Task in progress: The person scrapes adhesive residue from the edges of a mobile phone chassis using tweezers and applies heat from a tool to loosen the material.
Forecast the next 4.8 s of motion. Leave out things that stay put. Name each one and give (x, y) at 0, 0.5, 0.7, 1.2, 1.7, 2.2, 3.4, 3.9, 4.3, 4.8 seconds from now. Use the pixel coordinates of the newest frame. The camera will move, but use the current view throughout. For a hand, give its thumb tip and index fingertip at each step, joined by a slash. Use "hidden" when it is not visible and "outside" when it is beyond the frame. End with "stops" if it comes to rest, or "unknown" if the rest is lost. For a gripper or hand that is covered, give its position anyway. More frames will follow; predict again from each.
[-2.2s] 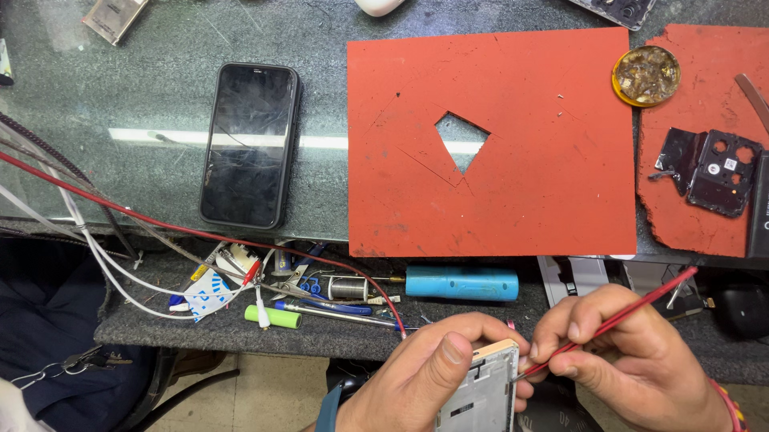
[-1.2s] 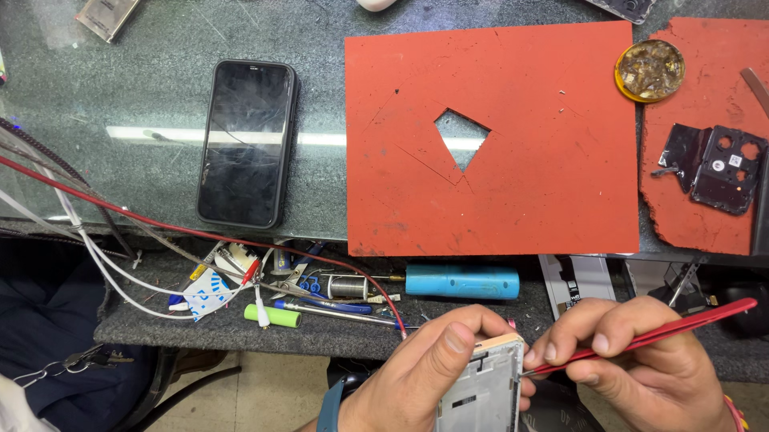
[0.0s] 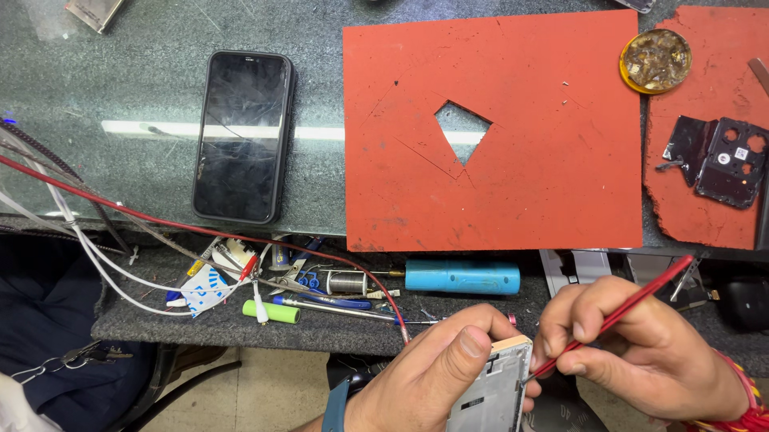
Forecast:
white phone chassis: (493, 391) (478, 385) (471, 380) (477, 384) (482, 386) (456, 383) (398, 283) (473, 268) (488, 254) (492, 253)
red tweezers: (613, 317) (661, 304) (569, 386) (512, 411) (565, 419) hidden (608, 222) (662, 278) (550, 327) (535, 321)
left hand: (468, 322)/(521, 359) (450, 309)/(508, 337) (438, 299)/(503, 321) (454, 311)/(511, 333) (456, 318)/(517, 342) (421, 299)/(479, 324) (381, 360)/(289, 264) (503, 352)/(396, 279) (511, 336)/(418, 273) (513, 336)/(423, 271)
right hand: (573, 360)/(586, 338) (654, 329)/(645, 319) (536, 384)/(529, 351) (521, 392)/(520, 359) (540, 393)/(553, 396) (554, 398)/(568, 407) (574, 233)/(587, 217) (708, 253)/(661, 262) (486, 297)/(514, 304) (473, 291)/(502, 295)

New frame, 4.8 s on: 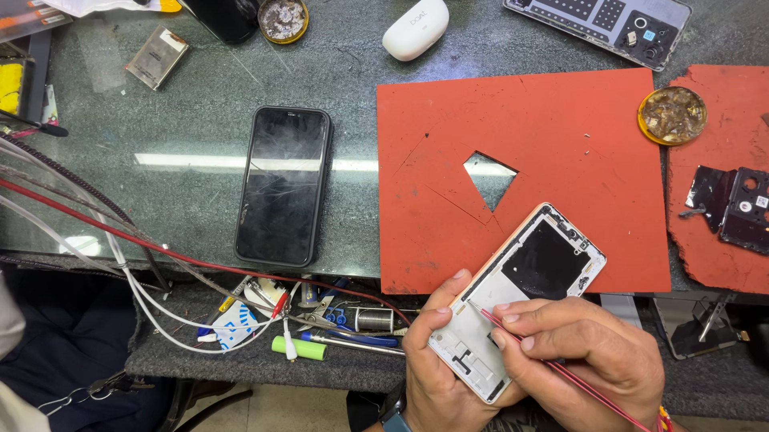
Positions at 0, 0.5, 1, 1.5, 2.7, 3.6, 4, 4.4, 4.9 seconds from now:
white phone chassis: (517, 300) (517, 299) (517, 299) (518, 298) (503, 313) (514, 301) (517, 301) stops
red tweezers: (565, 372) (565, 375) (552, 380) (563, 380) (538, 345) (594, 353) (577, 355) (565, 369) (563, 392)
left hand: (540, 385)/(450, 316) (540, 387)/(452, 318) (534, 374)/(451, 316) (541, 380)/(452, 318) (543, 369)/(457, 318) (540, 372)/(446, 305) (538, 372)/(447, 306) (530, 367)/(447, 305) (526, 366)/(449, 304)
right hand: (501, 339)/(530, 344) (505, 344)/(529, 350) (495, 352)/(517, 351) (510, 334)/(537, 336) (498, 299)/(511, 287) (525, 328)/(537, 323) (510, 326)/(528, 327) (501, 335)/(517, 327) (505, 341)/(506, 332)

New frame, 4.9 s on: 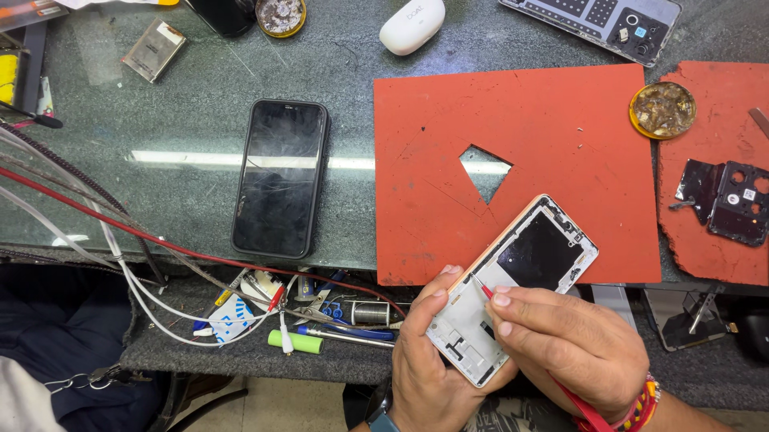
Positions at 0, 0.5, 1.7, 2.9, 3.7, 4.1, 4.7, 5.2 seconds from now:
white phone chassis: (511, 287) (509, 288) (496, 302) (487, 315) (502, 288) stops
red tweezers: (555, 379) (560, 356) (555, 325) (538, 268) (591, 309) (589, 304) (590, 304) (564, 341)
left hand: (519, 356)/(443, 295) (522, 357)/(441, 295) (527, 359)/(441, 293) (530, 359)/(440, 283) stops
right hand: (498, 331)/(500, 321) (498, 324)/(515, 320) (515, 298)/(499, 267) (509, 253)/(516, 242) (532, 295)/(552, 289) (532, 291)/(556, 292) (529, 288)/(555, 291) (509, 307)/(518, 294)

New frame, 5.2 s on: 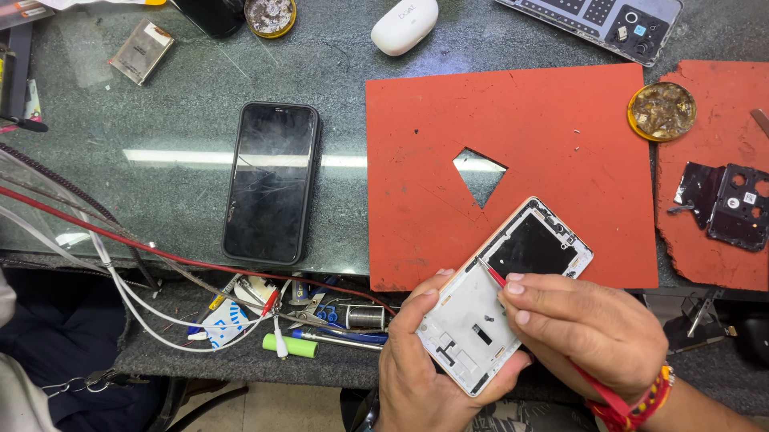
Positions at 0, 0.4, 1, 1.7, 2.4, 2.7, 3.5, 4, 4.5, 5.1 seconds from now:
white phone chassis: (501, 295) (500, 298) (501, 297) (502, 295) (499, 298) (502, 299) (497, 298) (486, 312) (507, 295) (487, 316)
red tweezers: (562, 355) (569, 327) (572, 344) (562, 353) (574, 332) (582, 314) (630, 312) (550, 271) (638, 240) (542, 281)
right hand: (507, 318)/(515, 307) (514, 288)/(533, 286) (511, 312)/(531, 308) (509, 319)/(517, 309) (516, 293)/(534, 290) (527, 283)/(549, 286) (537, 286)/(540, 242) (492, 241)/(498, 224) (564, 187)/(576, 187) (492, 253)/(497, 232)

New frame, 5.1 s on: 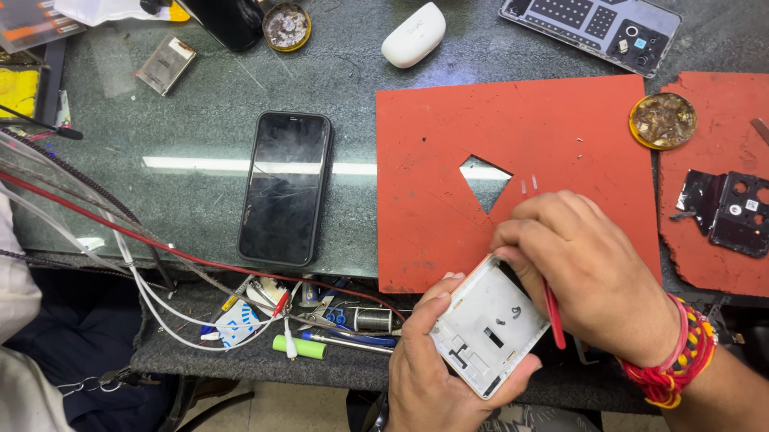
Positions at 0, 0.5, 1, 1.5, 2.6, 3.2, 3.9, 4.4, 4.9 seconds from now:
white phone chassis: (495, 322) (515, 302) (492, 324) (513, 297) (501, 310) (519, 300) (501, 312) (517, 297) (520, 297)
red tweezers: (548, 286) (669, 260) (556, 278) (630, 235) (558, 264) (698, 175) (564, 265) (610, 236) (737, 172)
right hand: (499, 258)/(503, 237) (623, 182)/(628, 188) (502, 273)/(490, 251) (587, 177)/(591, 169) (528, 239)/(530, 228) (653, 127)/(666, 120) (520, 240)/(518, 219) (574, 180)/(587, 168) (721, 112)/(727, 125)

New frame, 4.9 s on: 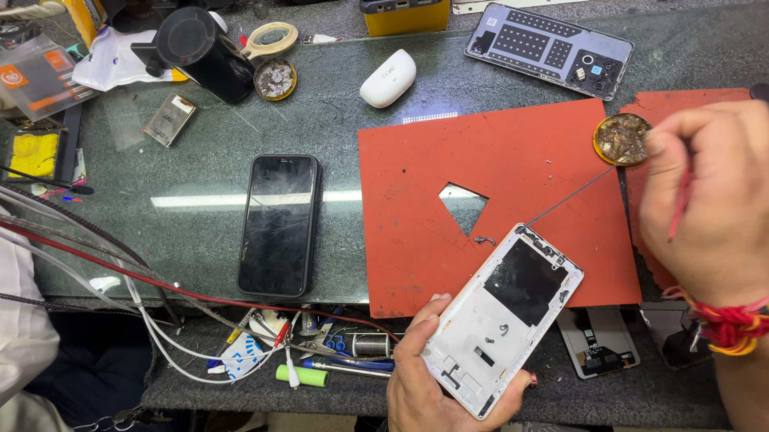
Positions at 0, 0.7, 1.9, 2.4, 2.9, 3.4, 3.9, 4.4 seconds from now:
red tweezers: (682, 194) (726, 235) (636, 295) (601, 313) (607, 325) (590, 324) (580, 317) (609, 318)
right hand: (661, 142)/(668, 153) (668, 191)/(671, 191) (577, 277)/(597, 282) (555, 282)/(577, 286) (554, 295)/(578, 296) (543, 288)/(563, 295) (542, 283)/(559, 286) (558, 282)/(581, 287)

